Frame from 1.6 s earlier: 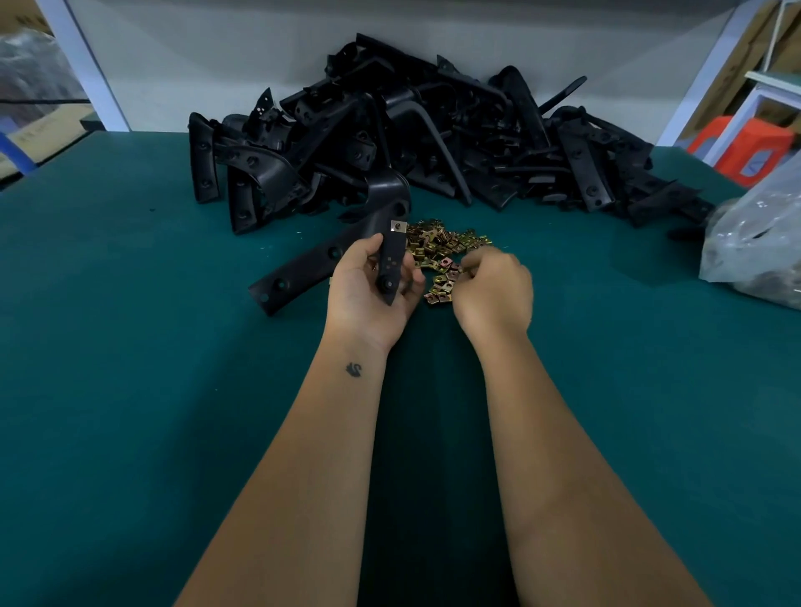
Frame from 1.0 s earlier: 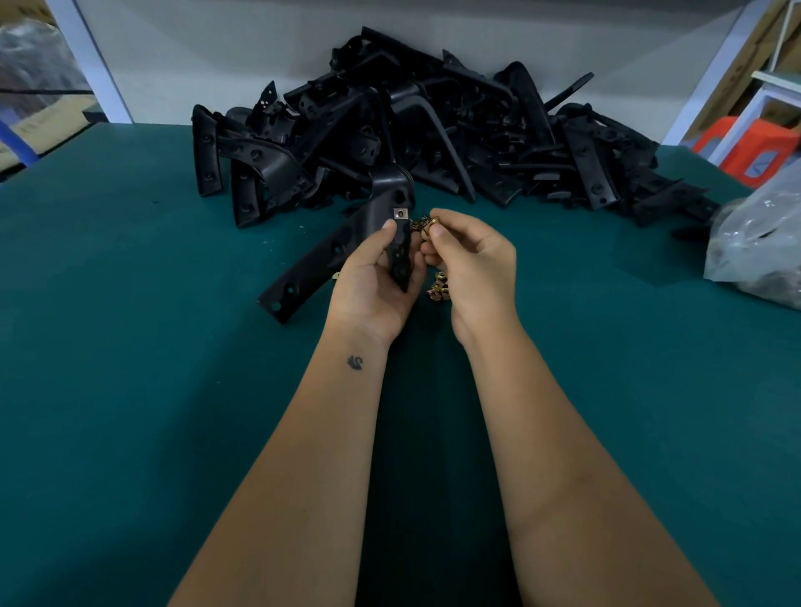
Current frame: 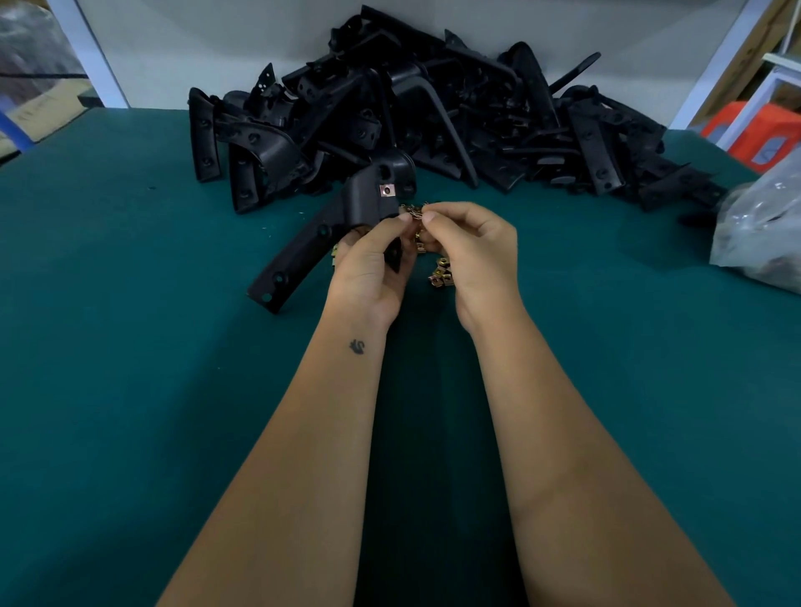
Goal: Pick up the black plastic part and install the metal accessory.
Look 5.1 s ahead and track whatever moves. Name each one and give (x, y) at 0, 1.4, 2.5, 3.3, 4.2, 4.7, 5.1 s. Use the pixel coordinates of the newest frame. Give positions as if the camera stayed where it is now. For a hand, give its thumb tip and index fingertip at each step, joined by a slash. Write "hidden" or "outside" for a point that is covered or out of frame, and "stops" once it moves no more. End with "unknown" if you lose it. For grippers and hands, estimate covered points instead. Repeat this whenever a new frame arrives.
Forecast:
black angled plastic bracket: (338, 220) (331, 251) (342, 209) (342, 230) (337, 214) (339, 215) (333, 234)
small brass clip nut: (417, 214) (538, 215) (459, 211) (534, 229) stops
left hand: (411, 221)/(392, 218) (394, 219)/(393, 227) (385, 212)/(409, 207) (386, 226)/(396, 218) (428, 222)/(402, 216) (418, 218)/(391, 217) (378, 211)/(411, 213)
right hand: (424, 220)/(422, 213) (537, 233)/(539, 214) (458, 220)/(456, 200) (467, 248)/(466, 242) (434, 226)/(435, 208) (431, 224)/(427, 205) (437, 220)/(437, 217)

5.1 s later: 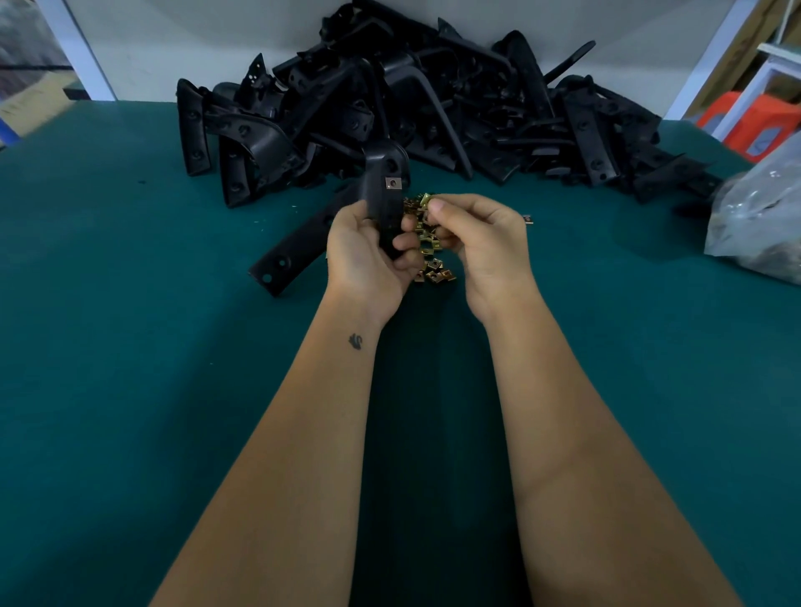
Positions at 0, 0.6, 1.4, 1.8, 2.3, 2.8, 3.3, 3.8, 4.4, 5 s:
black angled plastic bracket: (325, 227) (348, 207) (359, 202) (362, 188) (361, 195) (348, 192) (350, 196) (368, 191) (407, 184) (432, 184)
small brass clip nut: (425, 200) (428, 207) (425, 209) (422, 202) (416, 209) (405, 208) (412, 208) hidden hidden (495, 198)
left hand: (371, 203)/(404, 205) (395, 203)/(414, 205) (406, 203)/(425, 208) (411, 194)/(425, 204) (408, 202)/(418, 201) (380, 196)/(402, 197) (381, 198)/(402, 201) (399, 202)/(411, 201) (407, 195)/(411, 197) (399, 192)/(408, 197)
right hand: (430, 211)/(430, 208) (430, 213)/(426, 214) (430, 209)/(422, 216) (419, 206)/(426, 215) (437, 190)/(408, 211) (378, 209)/(400, 226) (392, 207)/(404, 214) (404, 186)/(429, 181) (455, 184)/(461, 196) (438, 184)/(435, 195)

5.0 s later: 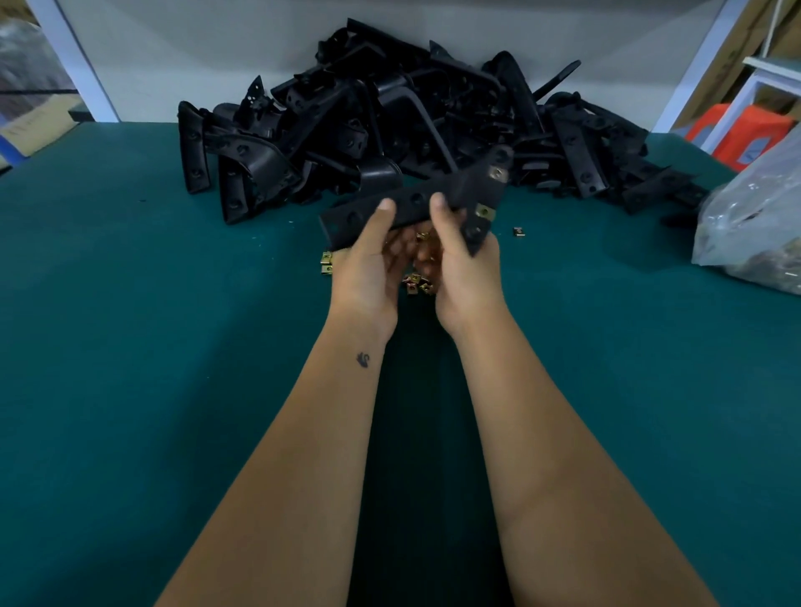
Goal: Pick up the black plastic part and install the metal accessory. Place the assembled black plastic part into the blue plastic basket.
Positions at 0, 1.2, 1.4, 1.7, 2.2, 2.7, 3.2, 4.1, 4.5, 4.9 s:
black angled plastic bracket: (423, 200) outside outside outside outside outside outside hidden hidden hidden
left hand: (391, 208)/(400, 213) outside outside outside outside outside outside (782, 381)/outside (445, 251)/(472, 251) (447, 243)/(471, 239)
right hand: (429, 200)/(426, 210) outside outside outside outside outside outside outside (528, 231)/(519, 222) (509, 179)/(539, 140)

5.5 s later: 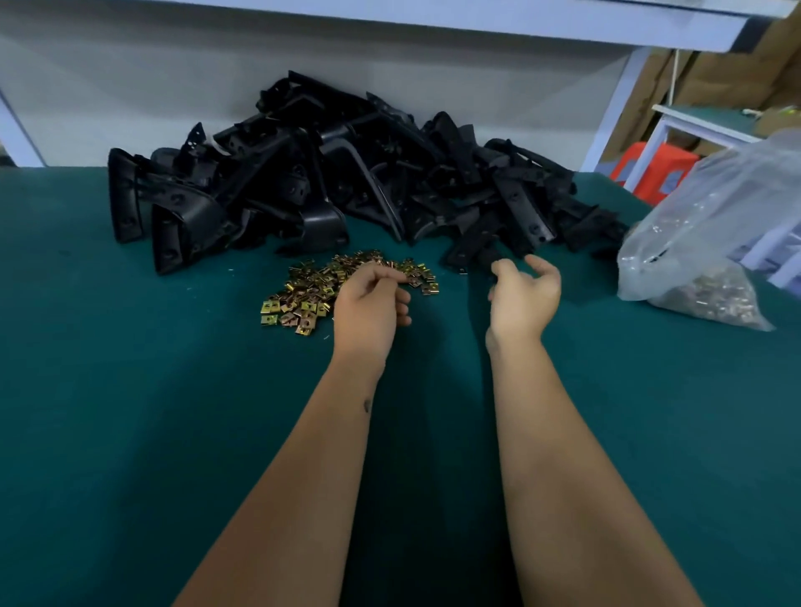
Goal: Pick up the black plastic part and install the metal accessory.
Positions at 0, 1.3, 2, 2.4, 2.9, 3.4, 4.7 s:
black angled plastic bracket: hidden (398, 263) (280, 253) (277, 262) (298, 257) (291, 266) (201, 287)
left hand: (383, 285)/(405, 283) (298, 228)/(362, 266) (323, 270)/(317, 234) (319, 274)/(302, 241) (344, 270)/(327, 235) (342, 271)/(315, 239) (259, 272)/(224, 262)
right hand: (500, 268)/(525, 258) (475, 251)/(472, 237) (505, 264)/(511, 244) (453, 288)/(440, 270) (434, 293)/(421, 264) (380, 274)/(376, 262) (354, 291)/(359, 278)

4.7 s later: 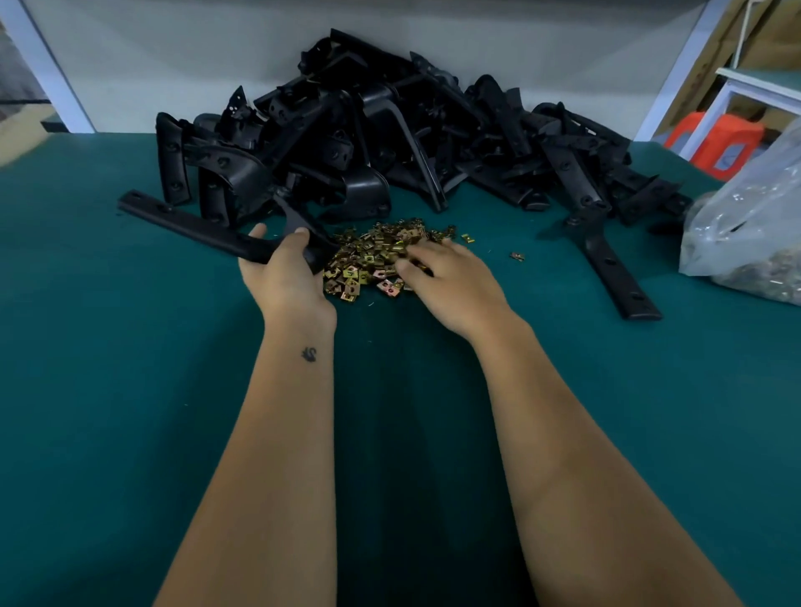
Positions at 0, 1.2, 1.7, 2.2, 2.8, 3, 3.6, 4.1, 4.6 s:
black angled plastic bracket: (250, 249) (339, 225) (340, 221) (345, 225) (352, 225) (352, 225) (348, 220) (351, 220) (358, 224)
small brass clip nut: hidden hidden (436, 231) (432, 225) (428, 207) (437, 209) (428, 211) (424, 209) (420, 218)
left hand: (306, 236)/(272, 225) (378, 237)/(371, 209) (381, 241)/(372, 208) (385, 235)/(364, 200) (406, 224)/(382, 202) (405, 221)/(382, 205) (405, 218)/(383, 193) (410, 219)/(394, 198) (410, 226)/(404, 209)
right hand: (400, 258)/(402, 247) (455, 258)/(438, 249) (438, 237)/(436, 224) (437, 229)/(426, 209) (433, 215)/(428, 210) (439, 217)/(435, 210) (427, 216)/(416, 213) (423, 213)/(430, 226) (417, 221)/(440, 242)

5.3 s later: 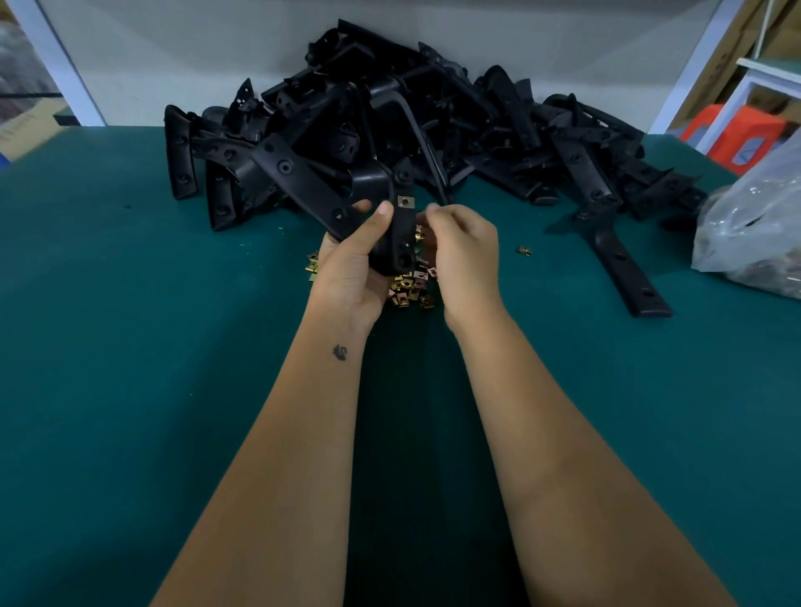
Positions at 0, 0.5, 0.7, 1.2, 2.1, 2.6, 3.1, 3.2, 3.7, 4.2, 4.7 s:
black angled plastic bracket: (340, 218) (322, 221) (330, 222) (330, 222) (330, 222) (343, 216) (337, 217) (335, 216) (340, 215) (348, 216) (350, 215)
small brass clip nut: (405, 202) (378, 192) (390, 196) (390, 196) (391, 196) (406, 194) (394, 188) (392, 188) (401, 192) (412, 194) (413, 198)
small brass clip nut: hidden hidden hidden hidden (420, 217) (422, 216) (413, 225) (410, 226) (413, 232) (420, 233) (419, 236)
left hand: (394, 210)/(377, 207) (369, 210)/(360, 212) (379, 214)/(368, 213) (376, 213)/(368, 212) (376, 213)/(371, 210) (395, 210)/(385, 202) (386, 209)/(370, 203) (383, 207)/(368, 203) (392, 212)/(370, 201) (402, 213)/(381, 202) (402, 213)/(382, 203)
right hand: (429, 212)/(415, 226) (487, 266)/(470, 237) (464, 265)/(434, 249) (457, 248)/(453, 241) (427, 225)/(423, 211) (425, 216)/(419, 211) (418, 224)/(412, 222) (415, 226)/(411, 223) (413, 235)/(414, 219) (419, 236)/(426, 214) (416, 239)/(429, 219)

